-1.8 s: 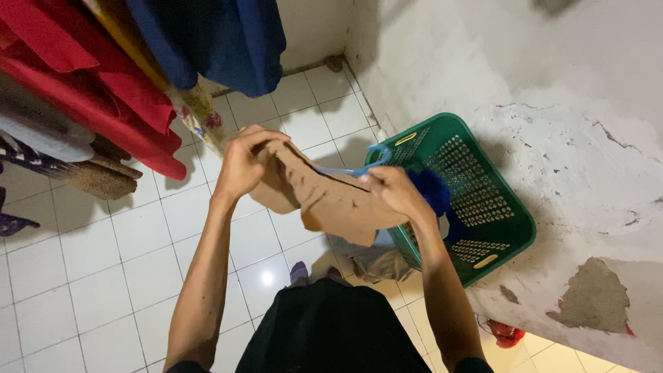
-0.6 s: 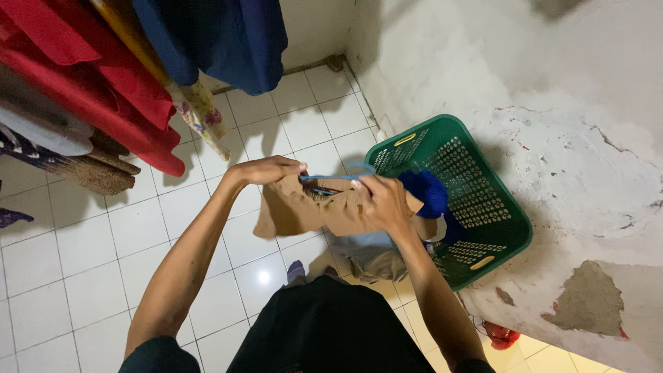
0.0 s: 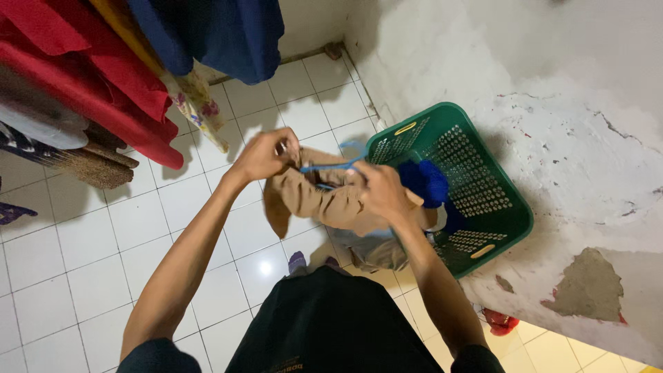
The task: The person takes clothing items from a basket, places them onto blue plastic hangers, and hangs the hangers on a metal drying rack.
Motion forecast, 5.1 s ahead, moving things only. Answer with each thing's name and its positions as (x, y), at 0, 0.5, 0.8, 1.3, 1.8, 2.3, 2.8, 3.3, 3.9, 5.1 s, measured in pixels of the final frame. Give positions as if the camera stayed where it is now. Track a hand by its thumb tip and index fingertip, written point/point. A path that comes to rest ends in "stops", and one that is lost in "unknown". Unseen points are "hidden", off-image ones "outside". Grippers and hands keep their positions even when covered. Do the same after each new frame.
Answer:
tan trousers: (323, 201) (342, 191) (341, 194) (325, 190) (330, 183) (326, 178) (323, 180) (322, 179) (329, 181) (381, 184)
blue plastic hanger: (342, 166) (352, 159) (354, 163) (344, 156) (343, 139) (342, 136) (336, 130) (342, 135) (343, 140) (349, 139)
left hand: (291, 159)/(298, 153) (290, 169)/(301, 154) (298, 174)/(308, 163) (292, 156)/(295, 154) (292, 149)/(288, 149) (287, 147)/(287, 145) (283, 137)/(282, 135) (286, 141)/(285, 140) (292, 165)/(288, 149) (324, 136)/(315, 118)
right hand: (356, 173)/(350, 165) (364, 163)/(368, 162) (365, 168)/(368, 175) (366, 181)/(377, 156) (373, 170)/(385, 146) (382, 159)/(387, 153) (386, 153)/(390, 134) (363, 163)/(364, 150) (367, 149)/(367, 144) (372, 149)/(367, 155)

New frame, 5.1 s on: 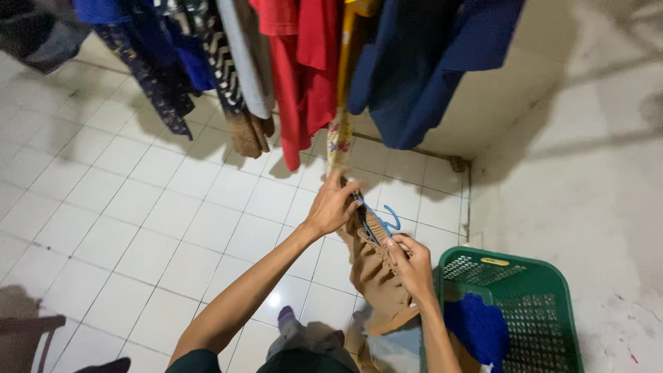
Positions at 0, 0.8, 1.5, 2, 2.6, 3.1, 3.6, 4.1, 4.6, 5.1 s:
tan trousers: (378, 275) (213, 221) (64, 126) (8, 77) outside outside outside outside outside outside
blue plastic hanger: (377, 220) (223, 153) (61, 73) outside outside outside outside outside outside outside
left hand: (359, 204)/(362, 186) (215, 167)/(225, 163) (49, 104)/(50, 105) (7, 55)/(18, 52) outside outside outside outside outside outside
right hand: (391, 241)/(384, 243) (225, 182)/(224, 176) (75, 98)/(81, 96) (36, 44)/(38, 34) (16, 14)/(28, 8) outside/(8, 3) outside outside outside outside

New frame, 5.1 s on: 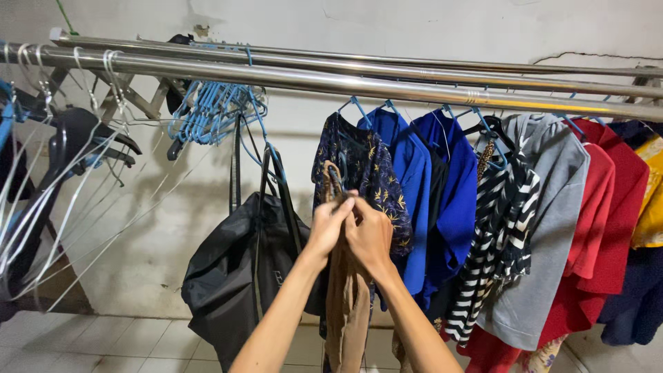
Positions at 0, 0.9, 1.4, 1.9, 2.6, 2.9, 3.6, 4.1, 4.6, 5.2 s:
tan trousers: (347, 285) (346, 243) (324, 230) (330, 203) (317, 169) stops
blue plastic hanger: (345, 197) (339, 130) (335, 113) (328, 101) stops
black tote bag: (243, 280) (243, 280) (243, 280) (243, 280) (271, 275) (264, 273) (286, 313) (289, 255) (272, 232) (269, 232)
blue plastic hanger: (259, 130) (259, 130) (259, 130) (259, 130) (238, 125) (249, 136) (285, 160) (270, 115) (260, 115) (264, 122)
left hand: (349, 203)/(357, 200) (336, 151)/(336, 133) (322, 163)/(327, 150) (302, 168)/(311, 163) (231, 181)/(239, 178) (229, 164)/(237, 156) (272, 166)/(277, 156) (258, 141)/(253, 124) (255, 143)/(249, 125) (266, 172)/(260, 156)
right hand: (349, 207)/(350, 193) (336, 143)/(332, 138) (332, 120)/(329, 121) (324, 117)/(328, 111) (225, 134)/(240, 125) (242, 128)/(243, 124) (280, 165)/(274, 157) (264, 111)/(263, 113) (259, 111)/(258, 105) (262, 142)/(273, 133)

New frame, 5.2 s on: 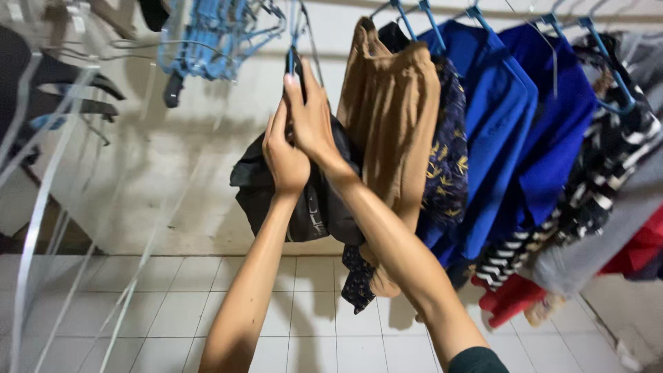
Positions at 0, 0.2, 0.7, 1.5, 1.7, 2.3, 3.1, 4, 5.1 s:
black tote bag: (295, 192) (295, 173) (295, 173) hidden hidden hidden hidden hidden hidden
blue plastic hanger: (293, 47) (282, 60) hidden hidden hidden hidden hidden hidden hidden
left hand: (301, 127)/(291, 103) (328, 173)/(325, 165) (421, 293)/(422, 293) outside outside outside outside outside outside
right hand: (291, 80)/(303, 63) (316, 145)/(329, 120) (415, 284)/(411, 278) outside outside outside outside outside outside

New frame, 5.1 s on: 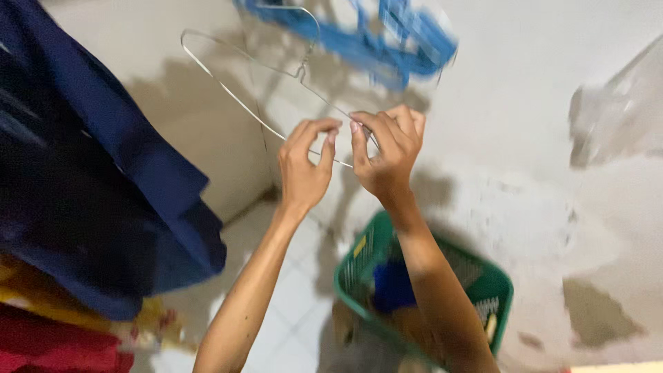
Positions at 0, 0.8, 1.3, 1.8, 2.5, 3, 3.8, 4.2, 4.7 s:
silver wire hanger: (285, 98) (373, 274) (396, 337) (395, 334) (421, 344) (442, 345) (452, 332) (407, 309) (417, 305)
royal blue garment: (394, 285) (394, 285) (394, 285) (394, 285) (394, 285) (390, 290) (396, 280) (394, 278) (408, 319)
left hand: (330, 135)/(334, 122) (378, 300)/(379, 290) (386, 346)/(391, 343) (395, 350)/(398, 338) (424, 360)/(428, 359) (391, 323)/(389, 321) (409, 317)/(409, 318) (413, 296)/(413, 296) (437, 304)/(442, 304)
right hand: (354, 122)/(353, 119) (377, 324)/(380, 317) outside/(380, 366) (384, 365)/(391, 356) (420, 359)/(423, 349) (440, 356)/(427, 350) (442, 342)/(434, 338) (396, 322)/(399, 311) (402, 324)/(411, 307)

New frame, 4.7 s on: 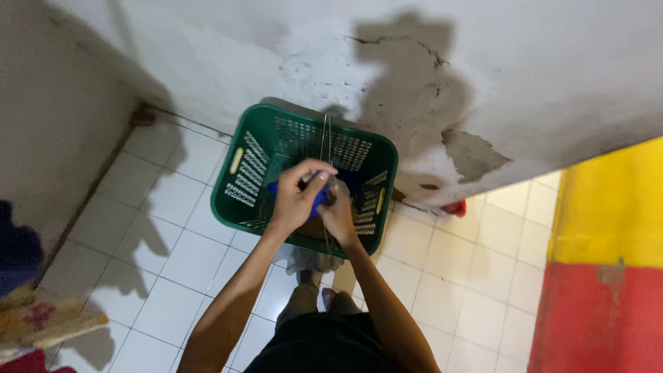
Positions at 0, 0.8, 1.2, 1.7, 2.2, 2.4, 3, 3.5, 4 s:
silver wire hanger: (327, 178) (342, 233) (283, 256) (258, 304) (255, 295) (271, 293) (245, 299) (257, 287) (271, 295)
royal blue garment: (315, 195) (296, 260) (226, 306) outside (169, 320) (188, 324) (242, 338) (198, 297) (230, 297)
left hand: (323, 174)/(329, 172) (269, 261)/(263, 239) (175, 316)/(171, 298) (114, 359)/(122, 336) (68, 367)/(75, 341) (79, 318)/(85, 310) (240, 320)/(241, 306) (180, 288)/(196, 294) (201, 279)/(209, 284)
right hand: (319, 200)/(323, 182) (327, 242)/(345, 241) (261, 271)/(272, 264) (246, 292)/(241, 292) (249, 298)/(242, 296) (255, 288)/(253, 288) (224, 288)/(228, 293) (241, 303)/(239, 294) (247, 290)/(249, 295)

